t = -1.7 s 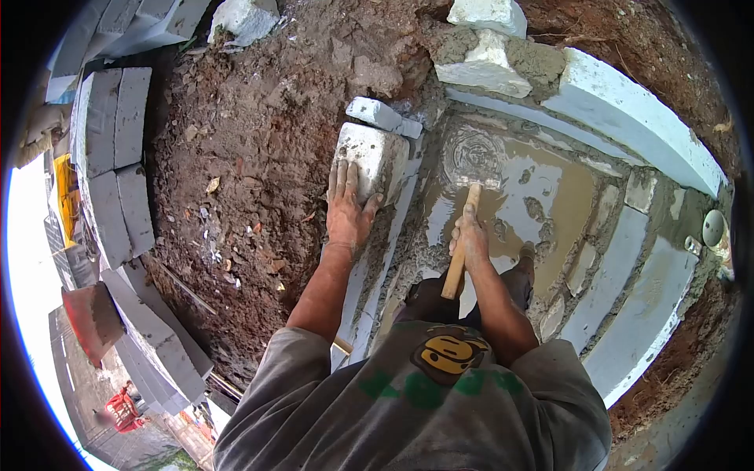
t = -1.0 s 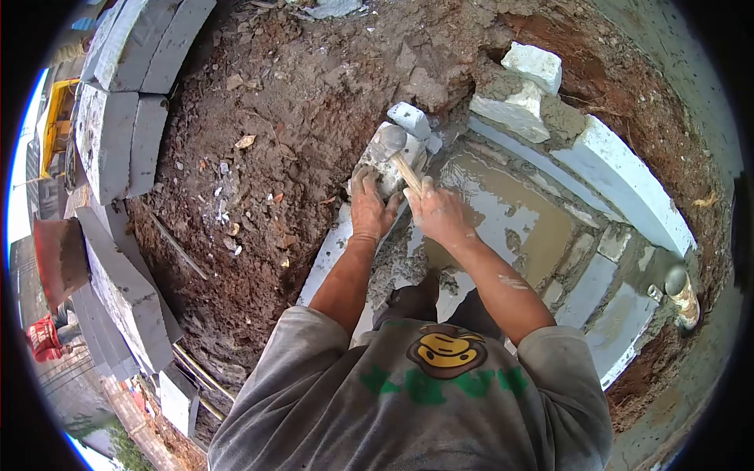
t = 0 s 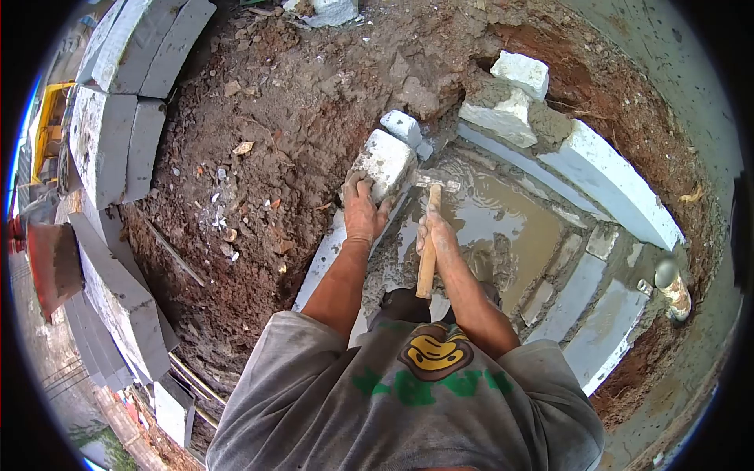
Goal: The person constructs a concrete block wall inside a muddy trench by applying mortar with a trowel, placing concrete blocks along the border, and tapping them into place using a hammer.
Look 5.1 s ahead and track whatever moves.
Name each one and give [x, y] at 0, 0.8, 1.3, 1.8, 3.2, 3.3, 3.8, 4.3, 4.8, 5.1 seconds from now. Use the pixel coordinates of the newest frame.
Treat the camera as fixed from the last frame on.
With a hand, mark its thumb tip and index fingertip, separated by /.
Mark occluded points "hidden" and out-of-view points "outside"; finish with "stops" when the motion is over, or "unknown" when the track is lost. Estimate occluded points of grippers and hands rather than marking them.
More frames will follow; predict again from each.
wooden-handled hammer: [431, 224] [545, 269] [524, 271] [423, 320] [146, 382] [147, 390] stops
orange mortar bucket: [53, 266] [53, 266] [53, 266] [53, 266] [53, 266] [53, 266] [53, 266] [53, 266] [57, 270] [62, 294]
left hand: [388, 201]/[369, 182] [370, 250]/[340, 233] [373, 410]/[373, 411] [355, 391]/[354, 392] [409, 414]/[411, 415] [394, 425]/[399, 422] [344, 428]/[346, 427] [300, 418]/[303, 416] [333, 421]/[340, 420] [323, 426]/[328, 424]
right hand: [432, 205]/[424, 222] [535, 260]/[537, 263] [515, 278]/[519, 277] [447, 335]/[454, 319] [137, 389]/[129, 379] [145, 397]/[137, 387] [122, 395]/[117, 380] [37, 312]/[41, 296] [37, 296]/[35, 274] [38, 330]/[37, 318]

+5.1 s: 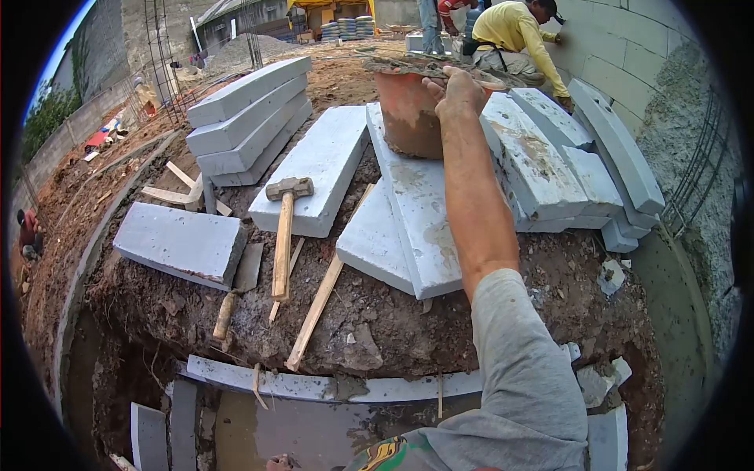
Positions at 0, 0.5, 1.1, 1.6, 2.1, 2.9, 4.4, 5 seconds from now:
orange mortar bucket: [422, 108] [434, 116] [437, 120] [422, 140] [435, 196] [280, 462] [328, 470] [328, 470]
left hand: [282, 452]/[286, 454] [364, 280]/[366, 276] [425, 78]/[415, 95] [353, 90]/[351, 95] [350, 150]/[357, 145] outside outside outside
right hand: [446, 67]/[450, 68] [510, 98]/[501, 124] [501, 89]/[503, 94] [503, 116]/[495, 123] [539, 162]/[528, 173] [272, 428]/[277, 425] [344, 460]/[348, 451] [372, 456]/[381, 453]

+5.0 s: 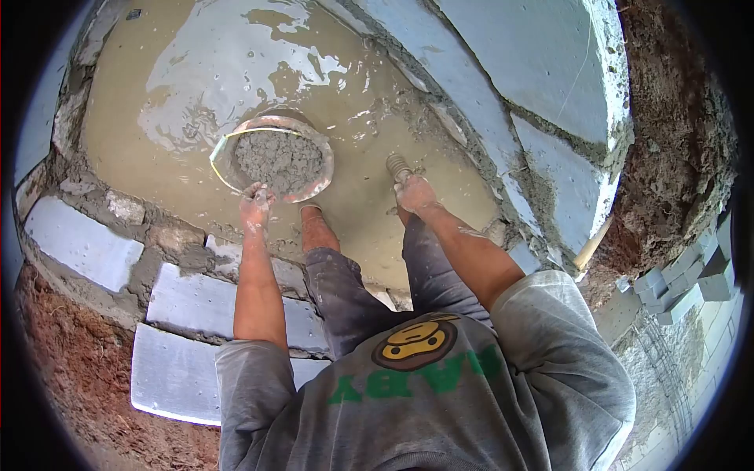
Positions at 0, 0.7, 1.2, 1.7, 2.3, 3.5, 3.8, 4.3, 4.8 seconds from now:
wooden-handled trowel: hidden hidden hidden hidden hidden hidden [529, 366] [610, 360] hidden
left hand: [263, 185]/[261, 184] [231, 175]/[229, 170] [229, 234]/[230, 224] [229, 265]/[226, 252] [247, 255]/[244, 241] [244, 334]/[243, 323] [213, 335]/[215, 326] [182, 330]/[179, 323] [172, 338]/[168, 330]
right hand: [394, 189]/[404, 190] [436, 198]/[434, 193] [567, 214]/[560, 206] [608, 211]/[596, 205] [664, 227]/[654, 225] unknown

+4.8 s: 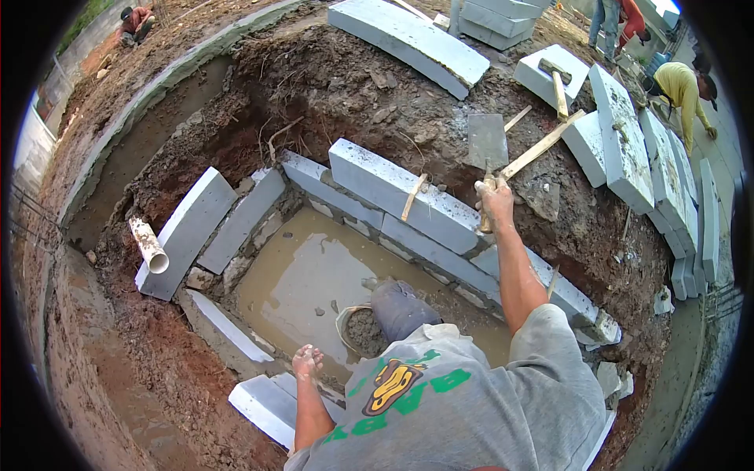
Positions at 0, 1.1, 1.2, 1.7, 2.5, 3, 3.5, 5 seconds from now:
wooden-handled trowel: [488, 168] hidden hidden [513, 118] stops
long pale concrete block: [412, 42] hidden hidden [409, 40] [414, 26] [408, 24] [337, 18] [232, 313]
left hand: [310, 347]/[309, 345] [260, 301]/[256, 309] [267, 308]/[263, 318] [272, 227]/[268, 230] [308, 153]/[306, 156] [292, 144]/[296, 149] [328, 85]/[324, 80] [296, 362]/[289, 354]
right hand: [479, 185]/[485, 189] [375, 64]/[369, 44] [371, 63]/[363, 43] [390, 39]/[384, 23] [404, 5]/outside [400, 8]/outside [335, 10]/outside [210, 303]/[211, 333]

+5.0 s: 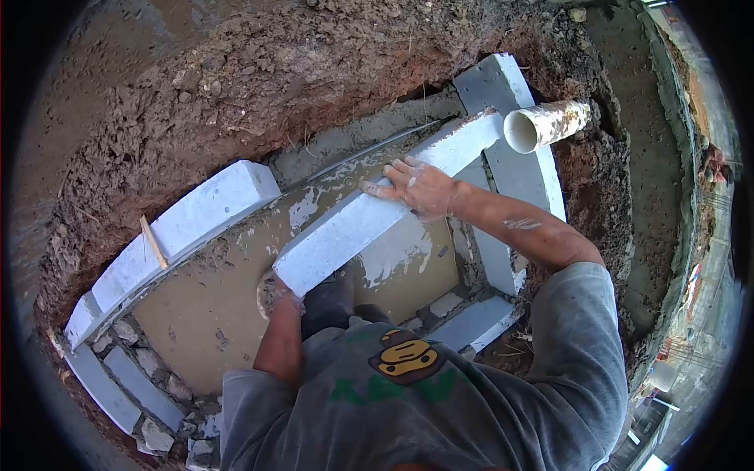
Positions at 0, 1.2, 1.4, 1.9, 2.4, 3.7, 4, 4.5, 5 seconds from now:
long pale concrete block: [386, 203] [378, 164] [386, 166] [340, 178] [353, 172] [348, 192] [351, 191] [346, 197] [359, 187]
left hand: [280, 253]/[296, 244] [287, 217]/[295, 210] [287, 215]/[295, 203] [278, 211]/[281, 210] [266, 229]/[261, 223] [289, 202]/[254, 230] [267, 182]/[244, 225] [264, 193]/[239, 232] [268, 190]/[243, 225]
right hand: [417, 205]/[367, 186] [416, 165]/[367, 134] [418, 168]/[372, 137] [416, 166]/[366, 134] stops

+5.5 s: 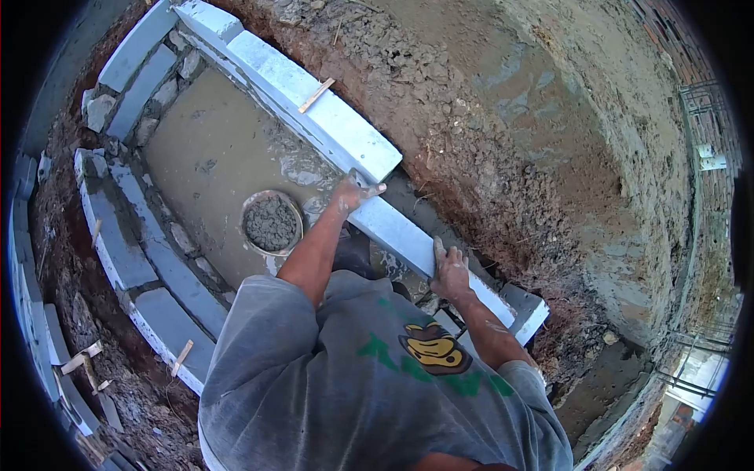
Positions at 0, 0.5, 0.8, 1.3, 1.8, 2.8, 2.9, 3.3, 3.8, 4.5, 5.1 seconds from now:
wooden-handled hammer: [64, 391] [64, 391] [64, 391] [64, 391] [64, 391] [64, 391] [64, 391] [63, 396] [123, 222] [376, 225] [407, 255]
long pale concrete block: [424, 253] [415, 255] [410, 256] [677, 95] [638, 62] outside stops
left hand: [383, 188]/[358, 174] [290, 195]/[309, 204] [260, 224]/[299, 210] [329, 62]/[377, 58] [208, 266]/[217, 265] [77, 385]/[81, 366] [65, 399]/[74, 378] unknown
right hand: [435, 279]/[441, 238] [420, 279]/[420, 233] [435, 294]/[437, 229] unknown

